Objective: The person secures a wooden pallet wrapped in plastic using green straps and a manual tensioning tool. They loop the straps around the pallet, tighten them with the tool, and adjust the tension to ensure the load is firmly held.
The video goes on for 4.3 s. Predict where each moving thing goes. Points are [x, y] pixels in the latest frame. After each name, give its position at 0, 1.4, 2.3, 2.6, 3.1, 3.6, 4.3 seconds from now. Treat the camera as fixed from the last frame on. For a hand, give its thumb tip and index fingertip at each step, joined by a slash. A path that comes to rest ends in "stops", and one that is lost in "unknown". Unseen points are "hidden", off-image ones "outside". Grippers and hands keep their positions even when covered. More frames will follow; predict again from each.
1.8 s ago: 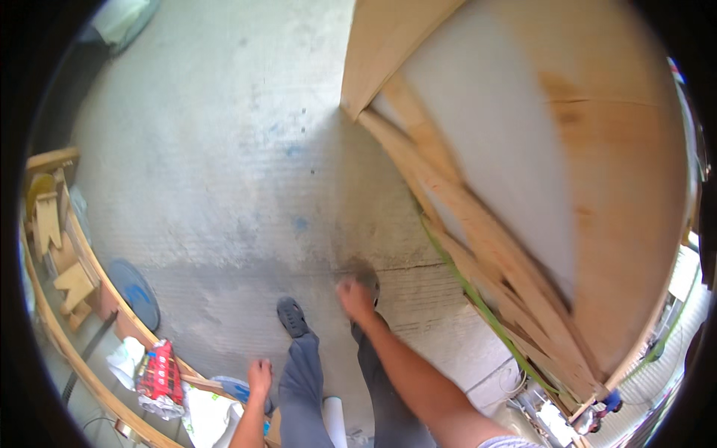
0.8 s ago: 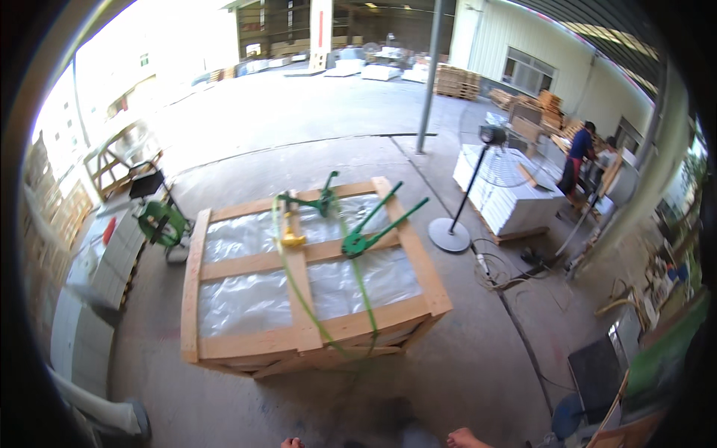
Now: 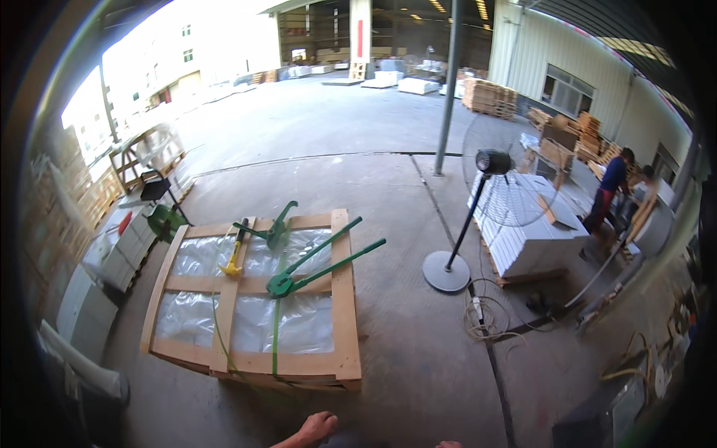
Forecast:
green strap tensioning tool: [271, 233] [271, 233] [271, 233] [277, 235] [265, 192] [243, 175] [202, 186]
left hand: [335, 418]/[334, 422] [368, 218]/[372, 222] [277, 241]/[280, 244] [285, 244]/[286, 244] [290, 202]/[292, 208] [265, 185]/[266, 192] [261, 211]/[264, 211]
right hand: [442, 440]/[438, 444] [456, 246]/[456, 250] [401, 200]/[404, 206] [374, 182]/[375, 187] [275, 160]/[275, 167] [254, 179]/[257, 186] [209, 192]/[212, 195]

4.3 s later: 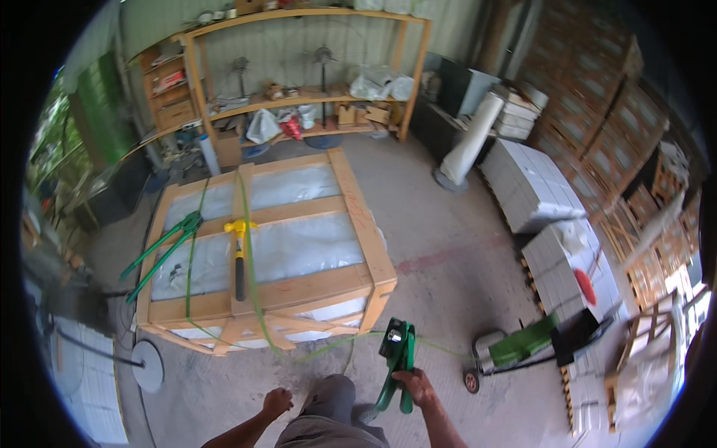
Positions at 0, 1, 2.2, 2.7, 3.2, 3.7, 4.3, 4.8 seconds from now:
long green plastic strap: [251, 269] [251, 269] [325, 396] [363, 378] [338, 333] [292, 289] [265, 214] [281, 255]
green strap tensioning tool: [399, 356] [368, 240] hidden [367, 241] stops
left hand: [290, 392]/[290, 399] outside [316, 401]/[319, 400] [320, 380]/[319, 383] [331, 376]/[333, 373] [294, 317]/[304, 320] [258, 217]/[259, 223] [268, 265]/[274, 271]
right hand: [404, 376]/[396, 376] [408, 250]/[403, 255] [348, 356]/[348, 357] [316, 389]/[321, 379] [343, 376]/[348, 377] [346, 369]/[349, 370] [347, 326]/[346, 329] [319, 319]/[320, 325]

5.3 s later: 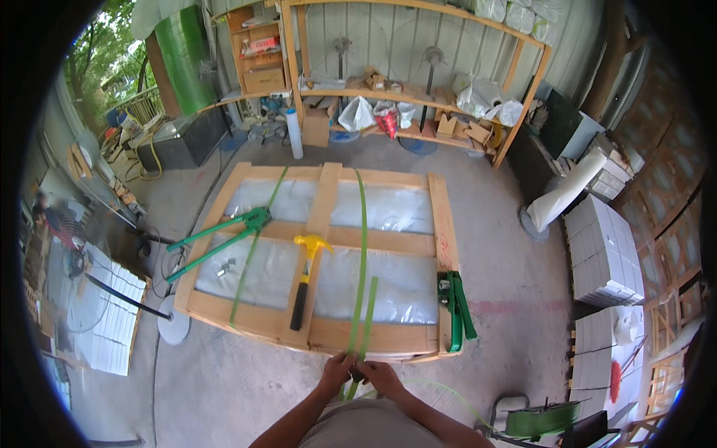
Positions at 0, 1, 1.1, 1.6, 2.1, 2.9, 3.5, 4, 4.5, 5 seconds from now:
green strap tensioning tool: [455, 305] [454, 304] [455, 305] [456, 303] [392, 357] [393, 358] [388, 356] [382, 353] [382, 346] [383, 347]
left hand: [354, 354]/[358, 360] [357, 354]/[359, 358] [355, 352]/[356, 356] [362, 356]/[364, 364] [357, 357]/[356, 364] [355, 353]/[350, 355] [374, 364]/[373, 370] [371, 365]/[372, 367] [373, 358]/[375, 361] [329, 368]/[324, 370]
right hand: [359, 363]/[357, 370] [452, 313]/[458, 318] [451, 311]/[458, 318] [451, 321]/[452, 324] [394, 377]/[395, 381] [393, 380]/[396, 382] [383, 377]/[384, 384] [375, 375]/[377, 383] [374, 370]/[380, 378] [373, 365]/[380, 371]

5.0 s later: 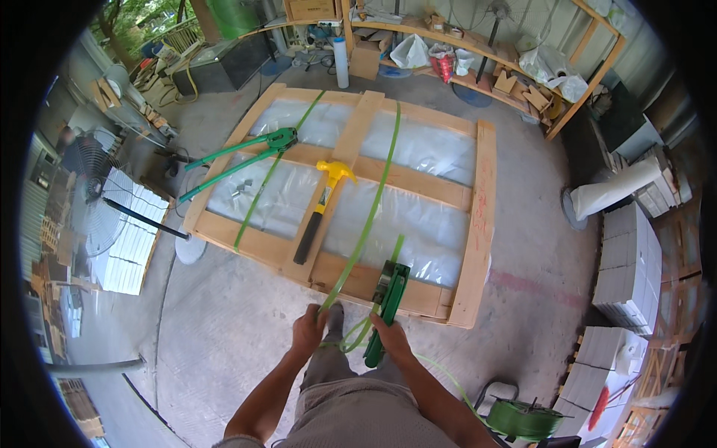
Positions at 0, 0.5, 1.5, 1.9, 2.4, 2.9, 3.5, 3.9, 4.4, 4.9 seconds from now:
long green plastic strap: [356, 255] [384, 273] [386, 237] [383, 220] [387, 216] [368, 250] [350, 262] [351, 263] [359, 268] [394, 242]
green strap tensioning tool: [389, 300] [385, 315] [385, 315] [385, 315] [385, 315] [388, 302] stops
left hand: [326, 311]/[321, 312] [325, 337]/[325, 347] [377, 243]/[386, 256] [379, 234]/[380, 243] [375, 246]/[375, 257] [359, 275]/[360, 287] [339, 291]/[340, 301] [343, 286]/[344, 299] [350, 302]/[352, 312] [373, 315]/[379, 320]
right hand: [374, 318]/[381, 325] [417, 227]/[405, 224] [353, 325]/[345, 321] [353, 360]/[355, 351] [399, 358]/[394, 354] [380, 314]/[395, 315] [389, 311]/[394, 316] [391, 308]/[399, 312] [394, 306]/[399, 314] [382, 307]/[392, 318]

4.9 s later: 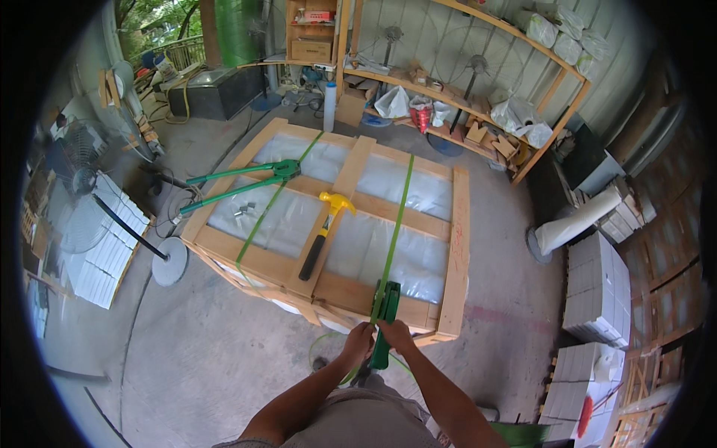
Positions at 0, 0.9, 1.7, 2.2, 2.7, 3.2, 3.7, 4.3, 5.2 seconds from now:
left hand: [371, 327]/[376, 333] [369, 318]/[369, 321] [368, 316]/[367, 303] [365, 314]/[364, 300] [362, 315]/[360, 300] [363, 314]/[361, 298] [365, 314]/[366, 298] [367, 312]/[370, 299] [384, 322]/[379, 308]
right hand: [377, 321]/[385, 334] [390, 314]/[397, 321] [396, 313]/[404, 315] [391, 308]/[398, 312] [393, 309]/[400, 312] [392, 307]/[402, 313] [398, 311]/[400, 312] [393, 297]/[396, 302] [392, 302]/[396, 309]

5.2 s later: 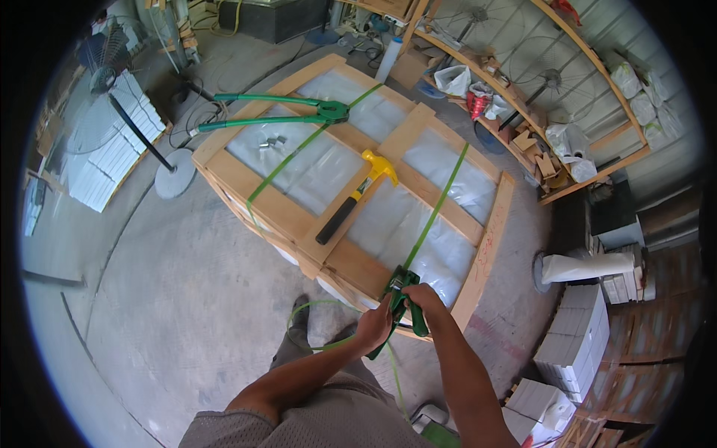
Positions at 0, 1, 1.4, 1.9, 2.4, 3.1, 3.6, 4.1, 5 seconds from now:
long green plastic strap: [416, 249] [415, 251] [415, 242] [438, 215] [442, 210] [428, 219] [428, 223] [429, 231] [429, 231]
yellow hammer with black grip: [357, 194] [357, 194] [357, 194] [357, 194] [357, 194] [357, 194] [357, 194] [357, 194] [403, 197]
left hand: [390, 311]/[389, 293] [390, 325]/[382, 318] [385, 321]/[375, 317] [378, 314]/[366, 310] [375, 310]/[364, 307] [378, 310]/[367, 307] [388, 309]/[376, 304] [331, 216]/[322, 204] [399, 223]/[389, 232]
right hand: [402, 290]/[404, 298] [399, 338]/[404, 326] [434, 267]/[431, 273] [439, 242]/[438, 242] [441, 230]/[437, 229] [433, 255]/[430, 254] [444, 246]/[438, 244] [423, 383]/[417, 379] [454, 429]/[449, 427]

